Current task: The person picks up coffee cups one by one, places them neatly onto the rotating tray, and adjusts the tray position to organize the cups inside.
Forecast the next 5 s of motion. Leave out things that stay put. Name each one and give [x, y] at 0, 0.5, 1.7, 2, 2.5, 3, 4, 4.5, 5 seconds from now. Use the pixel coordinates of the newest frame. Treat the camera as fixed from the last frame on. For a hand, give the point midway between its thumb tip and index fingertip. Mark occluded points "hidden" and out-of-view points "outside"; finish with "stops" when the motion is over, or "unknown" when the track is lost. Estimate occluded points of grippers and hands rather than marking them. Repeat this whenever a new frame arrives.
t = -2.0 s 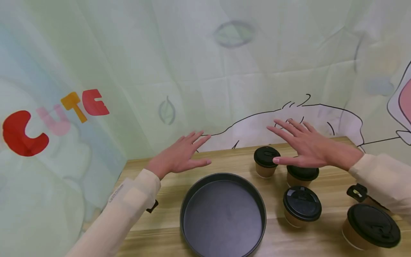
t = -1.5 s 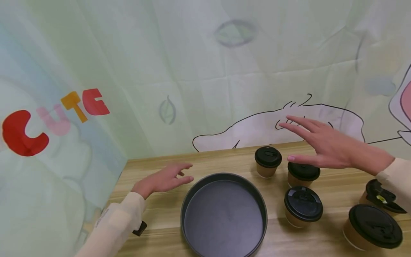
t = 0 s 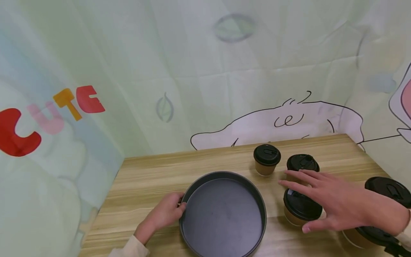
brown coffee cup with black lid: [302, 206] [302, 206] [300, 207] [300, 202] [284, 192] [260, 191] [204, 217] [195, 222] [191, 222]
right hand: [280, 202] [279, 211] [283, 210] [282, 206] [269, 194] [246, 195] [191, 225] [182, 231] [178, 232]

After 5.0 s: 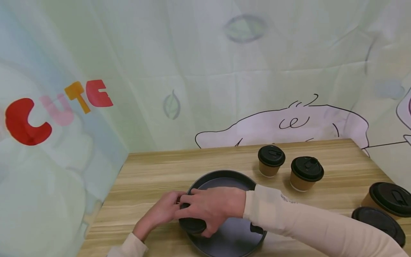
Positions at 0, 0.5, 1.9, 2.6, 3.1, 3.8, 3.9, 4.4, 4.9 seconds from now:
brown coffee cup with black lid: [194, 218] [194, 219] [196, 215] [196, 215] [195, 210] [195, 203] [195, 203] [196, 198] [196, 197]
left hand: [183, 201] [184, 200] [184, 195] [186, 193] [187, 188] stops
right hand: [182, 227] [182, 228] [228, 175] [231, 175] [236, 177] [242, 183] [243, 183] [246, 187] [247, 188]

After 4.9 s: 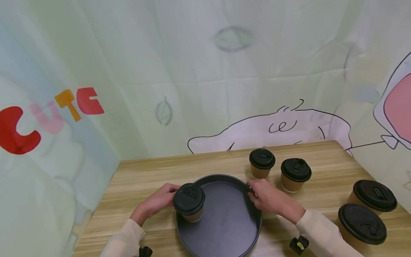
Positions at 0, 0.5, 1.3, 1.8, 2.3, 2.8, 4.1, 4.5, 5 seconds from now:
brown coffee cup with black lid: [295, 176] [295, 176] [295, 176] [295, 176] [294, 175] [293, 175] [293, 182] [280, 178] [251, 193]
left hand: [181, 190] [181, 190] [181, 192] [177, 200] [176, 211] stops
right hand: [240, 192] [240, 184] [275, 164] [281, 166] [280, 167] [277, 166] [276, 176] [263, 174] [236, 190]

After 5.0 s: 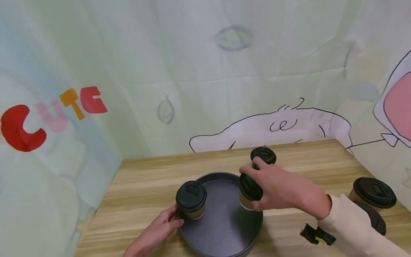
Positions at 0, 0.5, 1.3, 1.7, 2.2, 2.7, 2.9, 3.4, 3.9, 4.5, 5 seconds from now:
brown coffee cup with black lid: [192, 200] [192, 200] [192, 200] [192, 200] [192, 200] [192, 200] [192, 200] [192, 200] [192, 200] [193, 194] [196, 189]
brown coffee cup with black lid: [252, 190] [223, 216] [206, 228] [205, 229] [203, 230] [203, 230] [203, 230] [203, 230] [203, 230] [199, 227] [194, 222]
right hand: [237, 187] [207, 217] [190, 236] [187, 236] [183, 236] [191, 211] [205, 186] [231, 178] [233, 181] [238, 184] [243, 190]

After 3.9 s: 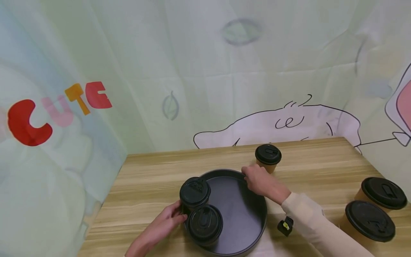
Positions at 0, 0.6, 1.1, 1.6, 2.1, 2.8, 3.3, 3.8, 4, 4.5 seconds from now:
brown coffee cup with black lid: [195, 195] [197, 190] [200, 186] [204, 182] [207, 181] [211, 179] stops
brown coffee cup with black lid: [205, 226] [202, 223] [198, 218] [196, 211] [194, 208] [194, 204] stops
right hand: [237, 178] [242, 181] [247, 187] [252, 194] [254, 199] [254, 204] [251, 169] [250, 151] [248, 152] [249, 155]

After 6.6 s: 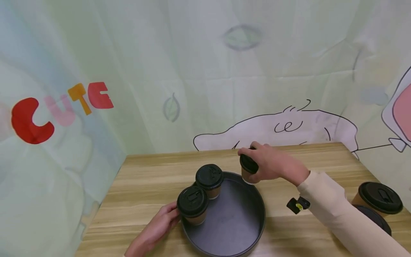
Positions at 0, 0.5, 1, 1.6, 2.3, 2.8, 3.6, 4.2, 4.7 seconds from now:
brown coffee cup with black lid: [251, 167] [236, 195] [225, 216] [219, 226] [216, 229] stops
right hand: [235, 166] [221, 193] [208, 214] [204, 224] [200, 227] [199, 228] [200, 229] [200, 225] [218, 185]

